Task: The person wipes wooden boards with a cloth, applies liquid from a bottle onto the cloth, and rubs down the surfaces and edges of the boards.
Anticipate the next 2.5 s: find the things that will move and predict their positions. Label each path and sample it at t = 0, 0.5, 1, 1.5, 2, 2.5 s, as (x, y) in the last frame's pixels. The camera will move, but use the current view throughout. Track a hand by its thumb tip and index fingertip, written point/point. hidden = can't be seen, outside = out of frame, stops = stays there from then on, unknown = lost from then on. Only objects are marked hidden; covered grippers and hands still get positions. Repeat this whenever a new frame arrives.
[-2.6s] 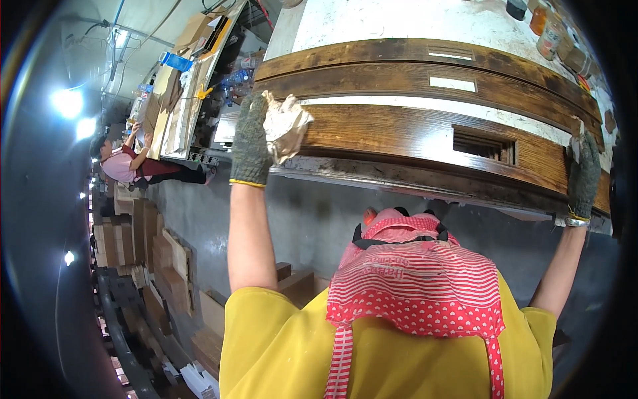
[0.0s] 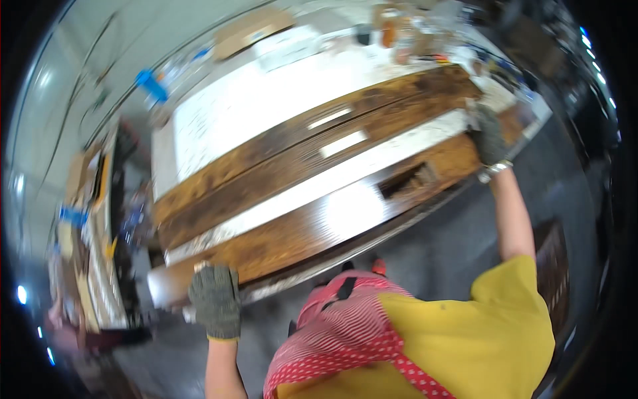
stained white cloth: (202, 267) (198, 270) (192, 274) (279, 234) (366, 189) (393, 181)
small sanding block: (472, 112) (472, 114) (499, 103) (490, 108) (485, 110) (485, 111)
left hand: (230, 277)/(218, 270) (207, 256)/(196, 256) (174, 264)/(150, 254) (311, 222)/(298, 216) (399, 198)/(391, 193) (420, 202)/(414, 197)
right hand: (469, 129)/(471, 109) (477, 115)/(473, 112) (501, 112)/(497, 97) (495, 117)/(493, 102) (487, 122)/(488, 105) (488, 121)/(487, 108)

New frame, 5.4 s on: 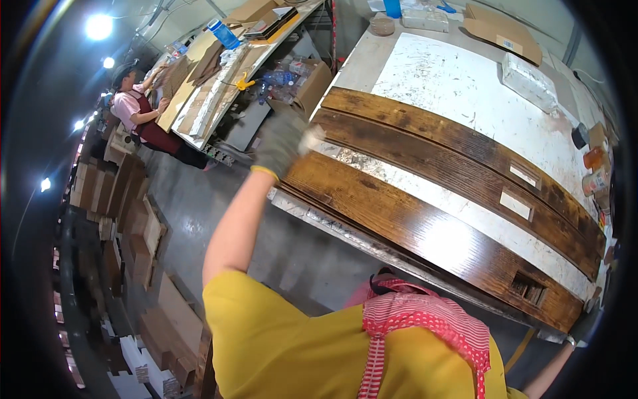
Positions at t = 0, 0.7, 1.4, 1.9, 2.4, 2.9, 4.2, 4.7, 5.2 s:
stained white cloth: (311, 139) (299, 145) (354, 183) (360, 206) (372, 216) (381, 218) (313, 179) (307, 173) (337, 198)
left hand: (283, 122)/(281, 112) (299, 137)/(294, 127) (345, 178)/(345, 168) (362, 195)/(350, 184) (371, 210)/(373, 197) (378, 210)/(369, 193) (320, 184)/(300, 166) (280, 153)/(282, 141) (334, 189)/(320, 179)

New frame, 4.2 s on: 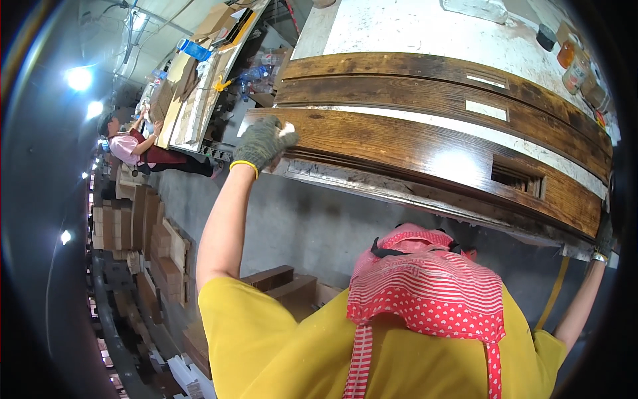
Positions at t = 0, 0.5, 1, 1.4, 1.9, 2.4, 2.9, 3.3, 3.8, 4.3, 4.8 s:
stained white cloth: (286, 132) (278, 127) (308, 141) (330, 142) (376, 146) (434, 167) (527, 184) (608, 238) (576, 171) (593, 176) (526, 194)
left hand: (291, 133)/(274, 125) (251, 115)/(252, 107) (302, 133)/(291, 130) (330, 144)/(319, 138) (382, 143)/(370, 130) (440, 170)/(427, 155) (526, 184)/(524, 170) (602, 236)/(603, 229) (574, 183)/(571, 180) (594, 186)/(589, 184) (525, 206)/(522, 195)

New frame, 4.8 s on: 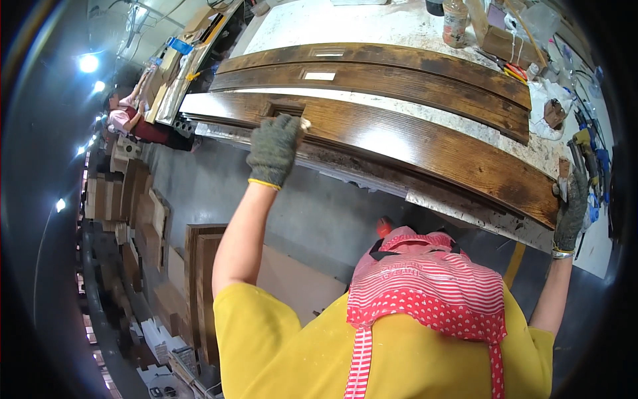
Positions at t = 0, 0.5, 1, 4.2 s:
stained white cloth: (303, 125) (271, 126) (308, 137) (565, 141)
small sanding block: (563, 178) (561, 178) (557, 169) (520, 79)
left hand: (301, 133)/(298, 125) (271, 132)/(267, 127) (308, 137)/(304, 131) (519, 87)/(544, 75)
right hand: (572, 186)/(576, 170) (570, 186)/(574, 170) (562, 182)/(569, 167) (566, 155)/(571, 132)

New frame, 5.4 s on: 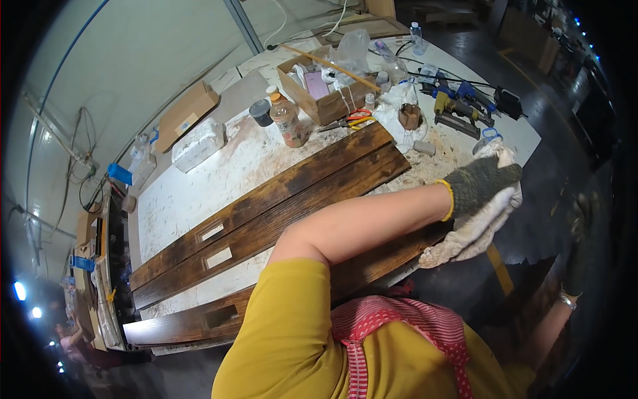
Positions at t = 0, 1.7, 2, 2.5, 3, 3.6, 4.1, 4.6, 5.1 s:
stained white cloth: (482, 219) (506, 253) (499, 280) (467, 253) (458, 256) (479, 265) (487, 256) (476, 263) (473, 256)
labelled plastic bottle with orange cap: (286, 119) (286, 119) (287, 114) (315, 116) (450, 216) (489, 238) (482, 233) (478, 236) (340, 125)
left hand: (521, 180)/(511, 188) (284, 131)/(258, 118) (306, 123)/(277, 111) (321, 134)/(310, 118) (430, 217)/(447, 187) (473, 229)/(485, 211) (442, 226)/(471, 206) (450, 228)/(468, 208) (340, 152)/(326, 120)
right hand: (574, 225)/(585, 200) (521, 245)/(515, 223) (517, 271)/(511, 254) (491, 250)/(482, 236) (478, 245)/(481, 218) (508, 245)/(495, 225) (502, 251)/(498, 225) (494, 247)/(485, 230) (486, 252)/(484, 235)

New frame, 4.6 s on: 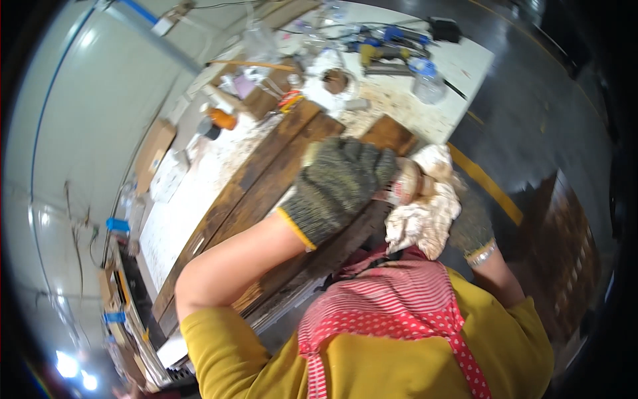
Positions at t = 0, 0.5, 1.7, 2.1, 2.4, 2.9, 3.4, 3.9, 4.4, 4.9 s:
stained white cloth: (427, 207) (435, 199) (388, 136) (390, 134) (355, 146) (437, 122) (299, 202) (306, 245) (250, 294) (210, 320)
labelled plastic bottle with orange cap: (395, 181) (257, 118) (214, 144) stops
left hand: (370, 180)/(383, 153) (266, 141)/(248, 117) (266, 255)/(255, 244) (264, 254)/(254, 242) (264, 253)/(254, 242) (269, 253)/(258, 240) (256, 247)/(250, 231) (303, 244)/(285, 226) (246, 291)/(240, 286) (208, 320)/(199, 316)
right hand: (442, 186)/(428, 169) (446, 192)/(443, 174) (377, 173)/(365, 156) (400, 144)/(398, 130) (376, 132)/(373, 123) (412, 107)/(414, 97) (312, 188)/(300, 184) (327, 172)/(314, 151) (325, 177)/(316, 154) (319, 175)/(311, 155)

